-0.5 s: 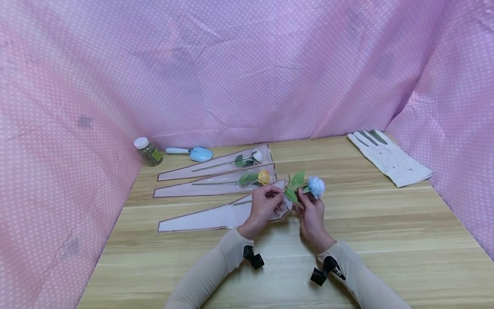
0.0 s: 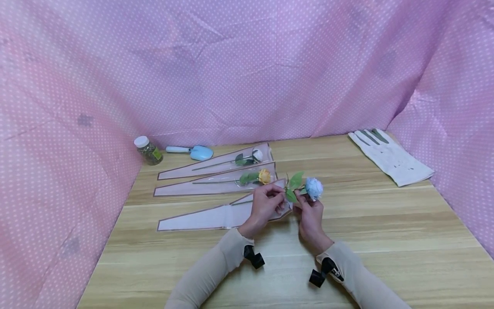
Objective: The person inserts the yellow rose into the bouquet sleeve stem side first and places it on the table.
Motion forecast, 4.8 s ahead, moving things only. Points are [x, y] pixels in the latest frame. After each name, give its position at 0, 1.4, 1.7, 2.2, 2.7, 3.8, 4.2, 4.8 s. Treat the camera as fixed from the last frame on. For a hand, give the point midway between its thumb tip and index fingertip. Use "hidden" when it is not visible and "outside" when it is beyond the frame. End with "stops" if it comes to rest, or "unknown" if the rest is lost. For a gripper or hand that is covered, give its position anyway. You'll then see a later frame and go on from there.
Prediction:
left hand: [285, 195] [288, 196] [289, 197] [277, 187] [272, 200] [268, 199] stops
right hand: [299, 190] [295, 194] [295, 195] [300, 191] [302, 190] [307, 181] [315, 176] [309, 177]

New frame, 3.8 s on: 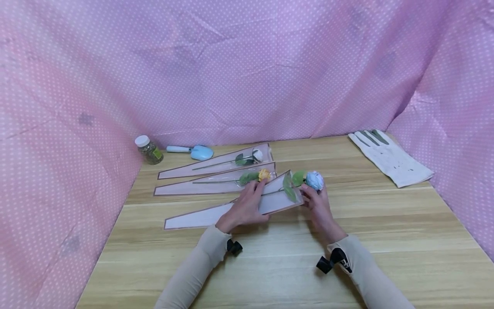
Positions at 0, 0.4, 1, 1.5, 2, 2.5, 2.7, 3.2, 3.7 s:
light blue artificial rose: [296, 185] [294, 185] [287, 185] [283, 187] [279, 190] [270, 192] [268, 193] [263, 196] hidden
right hand: [307, 181] [315, 177] [308, 178] [304, 183] [301, 186] [297, 186] [296, 187] [287, 194] unknown

